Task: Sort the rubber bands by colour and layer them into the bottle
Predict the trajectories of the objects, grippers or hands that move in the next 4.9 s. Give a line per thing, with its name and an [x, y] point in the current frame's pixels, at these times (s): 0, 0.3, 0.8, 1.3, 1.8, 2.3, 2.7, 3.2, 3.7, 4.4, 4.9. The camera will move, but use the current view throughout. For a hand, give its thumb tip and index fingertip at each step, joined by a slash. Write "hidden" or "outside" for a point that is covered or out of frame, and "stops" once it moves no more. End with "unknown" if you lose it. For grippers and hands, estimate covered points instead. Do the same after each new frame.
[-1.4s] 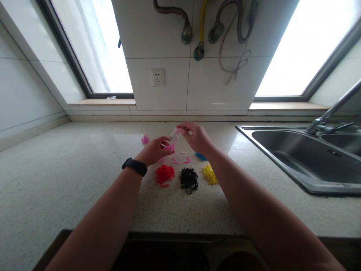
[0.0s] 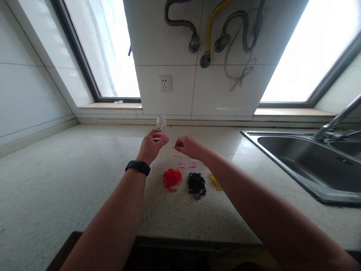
small clear bottle: [162, 129] [182, 140] [186, 144] [175, 131] [175, 130] stops
pink rubber band: [176, 148] [195, 126] hidden hidden hidden hidden hidden hidden hidden hidden hidden
bunch of pink rubber bands: [192, 165] [192, 165] [192, 165] [192, 165] [192, 165] [189, 162] [186, 163] [183, 156] [182, 159] [183, 161] [184, 163]
left hand: [169, 138]/[163, 131] [185, 153]/[181, 143] [189, 158]/[189, 144] [180, 140]/[179, 131] [178, 139]/[178, 130] [177, 138]/[181, 131] [176, 137]/[182, 130] [174, 136]/[178, 127] stops
right hand: [177, 147]/[175, 149] [198, 127]/[197, 127] [196, 132]/[189, 130] [194, 141]/[192, 139] [197, 165]/[188, 156] [191, 163]/[186, 161] [189, 163]/[186, 164] [180, 156]/[178, 155] [184, 158]/[177, 161] [182, 167]/[181, 167] [184, 163]/[183, 164]

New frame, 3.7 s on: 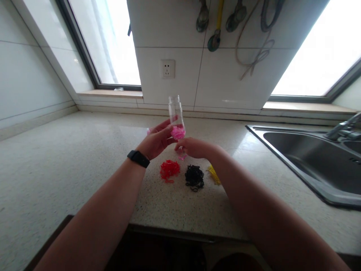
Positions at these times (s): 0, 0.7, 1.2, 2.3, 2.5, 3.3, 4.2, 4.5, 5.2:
small clear bottle: [177, 118] [177, 119] [177, 120] [187, 136] [187, 136] [179, 126] [178, 124] [187, 134] [188, 134]
bunch of pink rubber bands: [180, 151] [182, 153] [183, 155] [199, 121] [197, 120] hidden hidden hidden hidden
few pink rubber bands: hidden hidden hidden [189, 155] [189, 155] [189, 155] [184, 151] [206, 118] hidden
left hand: [173, 127]/[179, 117] [173, 127]/[179, 118] [174, 128]/[178, 119] [185, 145]/[185, 135] [185, 145]/[185, 135] [179, 134]/[179, 126] [178, 132]/[177, 124] [185, 143]/[187, 133] [187, 142]/[187, 133]
right hand: [183, 150]/[176, 153] [181, 159]/[180, 159] [183, 156]/[182, 156] [196, 121]/[197, 119] [196, 121]/[195, 120] [189, 153]/[184, 149] [186, 153]/[184, 153] [201, 118]/[208, 121] [200, 120]/[200, 119]

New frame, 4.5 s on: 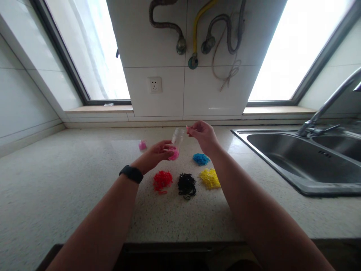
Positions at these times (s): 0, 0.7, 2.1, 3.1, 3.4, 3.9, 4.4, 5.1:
small clear bottle: [176, 144] [176, 144] [217, 133] [214, 135] [213, 134] [212, 136] [205, 140] [202, 143]
bunch of blue rubber bands: hidden hidden [201, 158] [203, 159] [201, 158] [193, 141] [194, 108] [199, 117]
left hand: [175, 153]/[176, 143] [176, 152]/[176, 143] [202, 165]/[205, 156] [201, 161]/[203, 161] [199, 158]/[202, 158] [195, 143]/[195, 142] [197, 108]/[193, 107] [203, 117]/[199, 115]
right hand: [187, 129]/[193, 131] [186, 131]/[186, 129] [217, 134]/[215, 135] [214, 137]/[213, 138] [213, 137]/[213, 138] [211, 138]/[211, 139] [205, 143]/[205, 141] [202, 147]/[201, 144]

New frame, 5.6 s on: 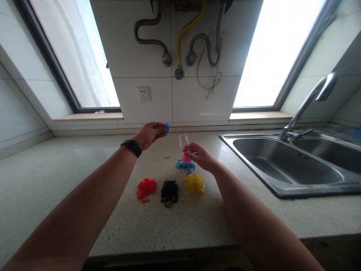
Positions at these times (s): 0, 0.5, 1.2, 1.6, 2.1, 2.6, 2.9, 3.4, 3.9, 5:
small clear bottle: [185, 149] [183, 152] [182, 154] [182, 154] [182, 154] [182, 152] [185, 149] [187, 146] [192, 143] [191, 144]
bunch of blue rubber bands: [167, 129] [175, 140] [178, 142] [177, 142] [178, 146] hidden hidden hidden hidden hidden
left hand: [168, 129]/[166, 127] [175, 141]/[178, 140] [177, 143]/[181, 142] [175, 143]/[180, 140] [179, 143]/[185, 138] [177, 137]/[180, 134] [168, 147]/[170, 145] [166, 156]/[166, 157] [171, 157]/[171, 158] [181, 168]/[186, 164]
right hand: [185, 154]/[185, 150] [182, 158]/[183, 153] [181, 159]/[183, 155] [181, 159]/[183, 155] [181, 159]/[183, 155] [182, 157]/[183, 153] [184, 153]/[185, 149] [186, 150]/[186, 147] [194, 145]/[188, 143] [193, 145]/[190, 144]

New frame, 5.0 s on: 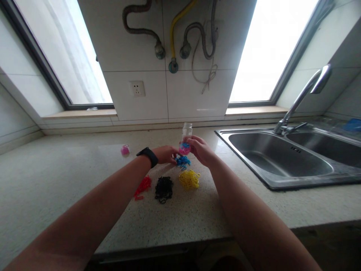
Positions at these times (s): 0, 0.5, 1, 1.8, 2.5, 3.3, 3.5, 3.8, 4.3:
small clear bottle: [186, 139] [185, 140] [185, 140] [181, 147] stops
bunch of blue rubber bands: [180, 160] [182, 159] [180, 158] [172, 123] [174, 133] [176, 137] [176, 137] [177, 140] hidden
left hand: [177, 164]/[182, 160] [181, 160]/[178, 161] [177, 157]/[176, 159] [172, 126]/[171, 123] [170, 133]/[174, 134] [176, 135]/[180, 135] [176, 136]/[182, 134] [176, 135]/[182, 132] [177, 133]/[181, 128]
right hand: [187, 140]/[184, 139] [186, 141]/[184, 141] [185, 141]/[184, 141] [180, 151]/[181, 147] stops

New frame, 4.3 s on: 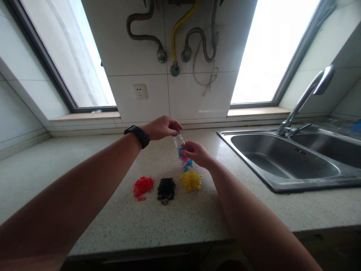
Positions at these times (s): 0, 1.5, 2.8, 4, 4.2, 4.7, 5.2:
small clear bottle: [182, 148] [156, 147] [159, 151] [163, 156] [164, 156] [168, 158] [167, 159]
bunch of blue rubber bands: [188, 165] [186, 160] [181, 159] [179, 154] [179, 145] [171, 142] [169, 143]
left hand: [179, 135]/[183, 130] [155, 145]/[156, 142] [159, 148]/[160, 145] [165, 154]/[166, 149] [166, 157]/[166, 150] [173, 161]/[171, 152] [172, 160]/[170, 150]
right hand: [181, 153]/[181, 149] [186, 168]/[183, 159] [179, 168]/[178, 158] [181, 156]/[178, 154] [179, 144]/[180, 141] [171, 140]/[173, 138] [170, 144]/[172, 140]

